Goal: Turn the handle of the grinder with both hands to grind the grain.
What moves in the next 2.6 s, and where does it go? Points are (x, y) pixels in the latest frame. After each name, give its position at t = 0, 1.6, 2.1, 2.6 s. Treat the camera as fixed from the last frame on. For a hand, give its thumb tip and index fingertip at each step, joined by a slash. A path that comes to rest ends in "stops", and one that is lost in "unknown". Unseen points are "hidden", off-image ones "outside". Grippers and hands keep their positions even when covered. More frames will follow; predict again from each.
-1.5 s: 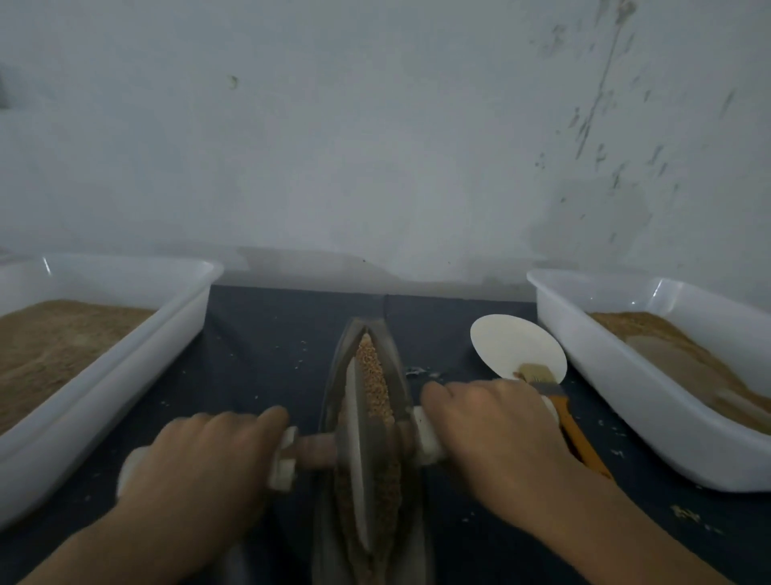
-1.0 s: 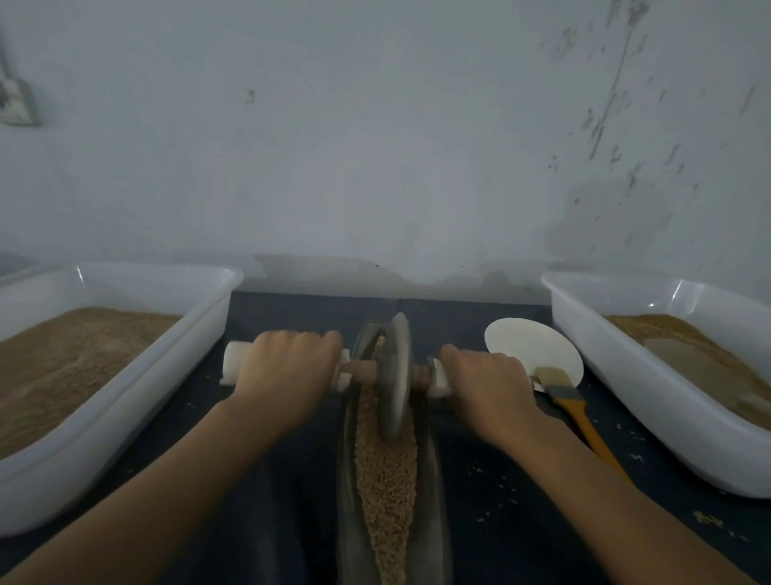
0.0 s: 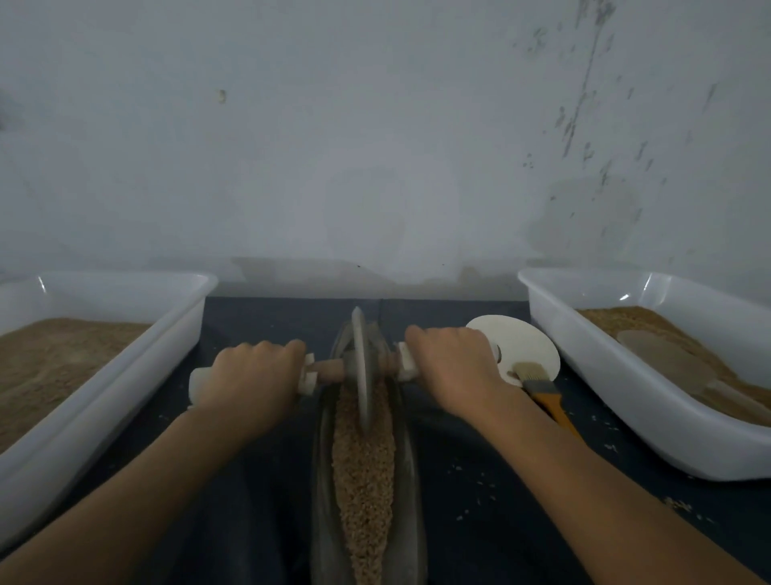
metal grinding wheel with wooden handles: (360, 367) (365, 464) (364, 371) (374, 462)
right hand: (415, 364)/(416, 346) (471, 483)/(460, 458) (418, 375)/(421, 355) (446, 468)/(444, 442)

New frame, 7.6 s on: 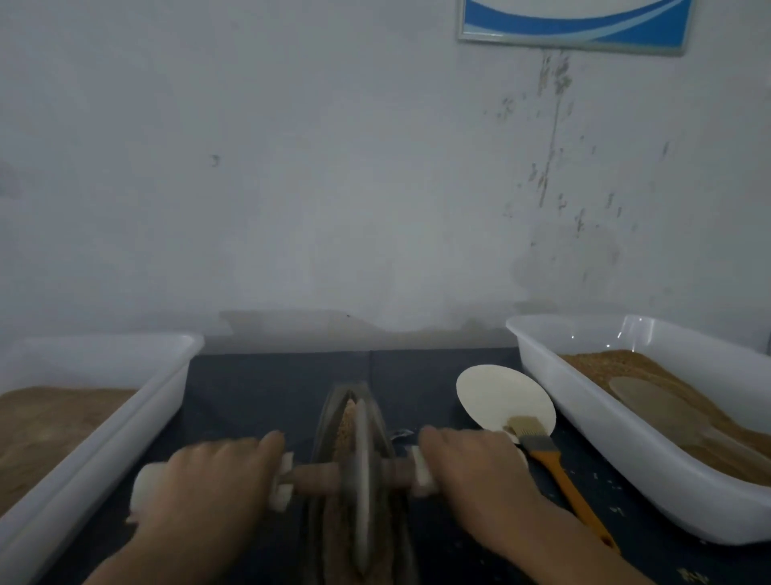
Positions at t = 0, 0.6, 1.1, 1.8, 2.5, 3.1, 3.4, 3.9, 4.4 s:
metal grinding wheel with wooden handles: (363, 476) (362, 561) (359, 428) (373, 549) (363, 547) (356, 432) (353, 547) (357, 447) (361, 567)
left hand: (289, 472)/(274, 456) (263, 576)/(237, 559) (287, 428)/(281, 416) (261, 580)/(256, 551) (251, 583)/(242, 556) (289, 435)/(278, 421) outside/(232, 577) (282, 449)/(272, 442) outside
right hand: (437, 494)/(434, 462) outside/(480, 551) (414, 431)/(422, 411) outside/(487, 561) outside/(471, 541) (426, 435)/(427, 416) (495, 575)/(477, 529) (421, 448)/(425, 424) outside/(494, 561)

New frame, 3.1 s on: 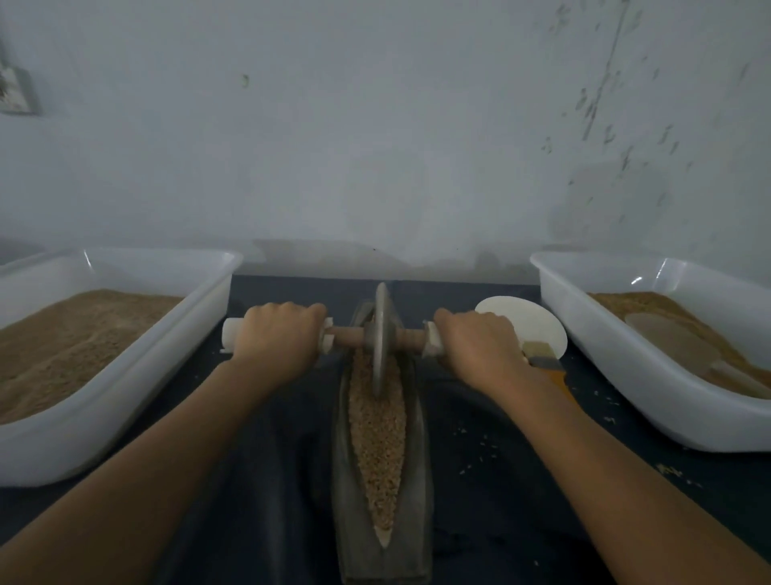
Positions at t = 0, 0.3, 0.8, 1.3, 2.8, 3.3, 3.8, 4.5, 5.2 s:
metal grinding wheel with wooden handles: (381, 339) (377, 415) (381, 350) (382, 427) (380, 327) (375, 417) (385, 328) (389, 360) (394, 407)
left hand: (322, 337)/(312, 325) (279, 451)/(282, 423) (316, 347)/(309, 339) (296, 444)/(280, 430) (314, 323)/(308, 314) (286, 473)/(276, 451) (316, 327)/(312, 317) (314, 366)/(307, 351) (302, 412)/(288, 404)
right hand: (443, 347)/(445, 330) (493, 448)/(481, 409) (438, 357)/(443, 336) (502, 470)/(493, 431) (440, 333)/(447, 318) (498, 385)/(488, 391) (445, 335)/(450, 323) (452, 367)/(460, 355) (495, 436)/(500, 413)

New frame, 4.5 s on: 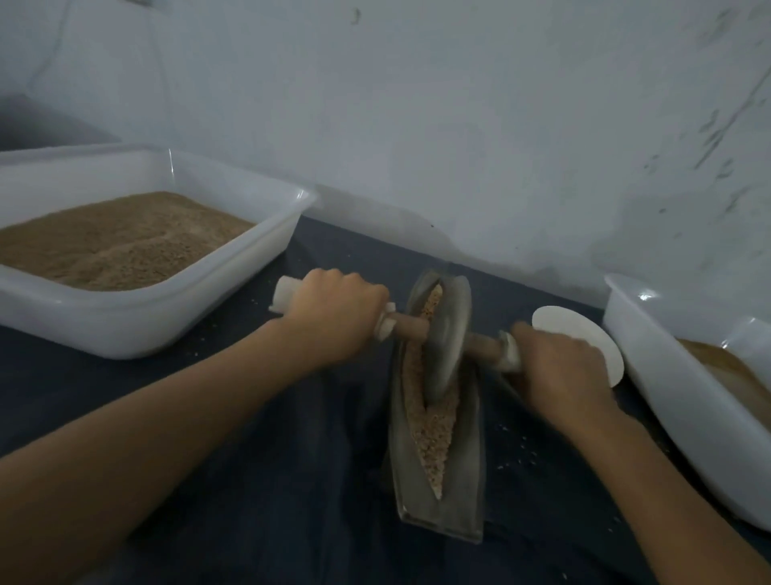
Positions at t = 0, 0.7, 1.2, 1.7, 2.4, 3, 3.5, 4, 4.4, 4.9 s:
metal grinding wheel with wooden handles: (447, 338) (452, 386) (446, 313) (439, 367) (436, 382) (442, 307) (439, 387) (445, 316) (452, 398) (441, 305)
left hand: (371, 322)/(369, 306) (358, 363)/(351, 352) (386, 303)/(385, 289) (369, 354)/(358, 348) (360, 375)/(351, 362) (389, 300)/(384, 288) (351, 371)/(340, 359) (384, 298)/(384, 284) (363, 382)/(375, 357) (392, 297)/(383, 285)
right hand: (505, 363)/(520, 354) (544, 445)/(563, 424) (499, 333)/(513, 329) (532, 408)/(543, 390) (552, 449)/(550, 410) (496, 326)/(504, 313) (554, 448)/(552, 418) (499, 336)/(506, 325) (551, 499)/(557, 446) (503, 321)/(507, 312)

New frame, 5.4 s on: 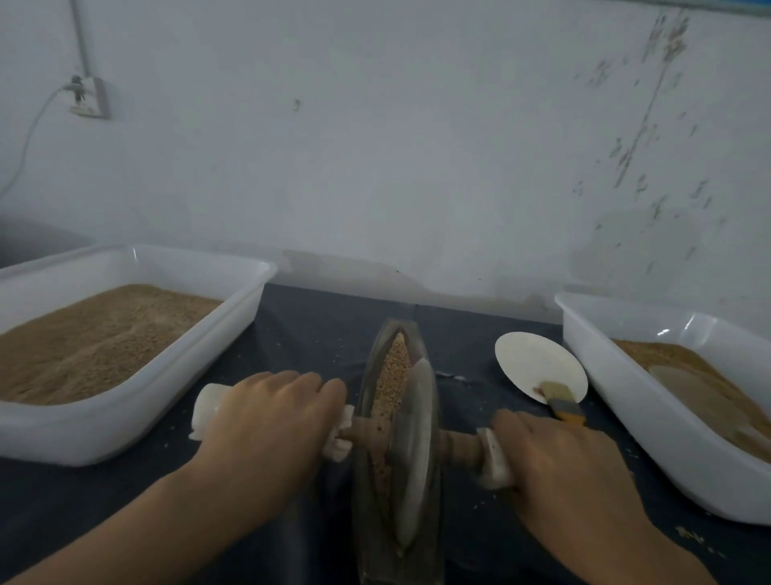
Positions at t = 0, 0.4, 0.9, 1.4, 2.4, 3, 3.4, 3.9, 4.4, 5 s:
metal grinding wheel with wooden handles: (413, 443) (407, 389) (406, 357) (401, 443) (405, 445) (398, 359) (411, 442) (392, 352) (411, 447) (413, 356)
left hand: (304, 483)/(320, 436) (346, 384)/(341, 372) (355, 357)/(347, 342) (304, 475)/(309, 449) (328, 445)/(317, 432) (349, 360)/(346, 349) (322, 451)/(329, 423) (353, 359)/(340, 353) (334, 449)/(329, 424) (357, 344)/(357, 335)
right hand: (520, 517)/(515, 468) (463, 405)/(473, 394) (464, 370)/(467, 360) (515, 474)/(504, 453) (521, 510)/(509, 463) (456, 362)/(456, 349) (516, 504)/(506, 465) (462, 364)/(459, 352) (509, 514)/(501, 468) (446, 369)/(460, 360)

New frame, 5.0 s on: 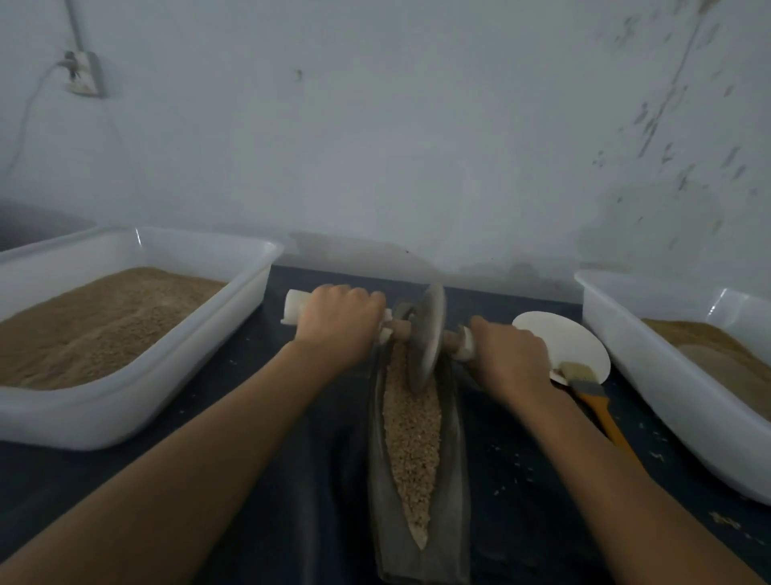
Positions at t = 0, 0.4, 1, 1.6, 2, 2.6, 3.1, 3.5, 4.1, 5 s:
metal grinding wheel with wooden handles: (426, 337) (437, 431) (415, 336) (424, 402) (411, 334) (414, 387) (427, 364) (423, 411) (416, 379) (416, 358)
left hand: (368, 324)/(369, 315) (324, 444)/(335, 417) (362, 335)/(355, 326) (345, 394)/(344, 377) (360, 339)/(351, 328) (345, 392)/(333, 375) (354, 356)/(355, 344) (341, 405)/(335, 387) (347, 373)/(351, 358) (349, 357)/(348, 343)
right hand: (462, 350)/(477, 340) (540, 492)/(534, 460) (475, 342)/(477, 331) (501, 444)/(505, 416) (473, 342)/(476, 330) (482, 392)/(489, 380) (469, 381)/(485, 369) (501, 438)/(506, 421) (479, 405)/(484, 383) (464, 368)/(468, 350)

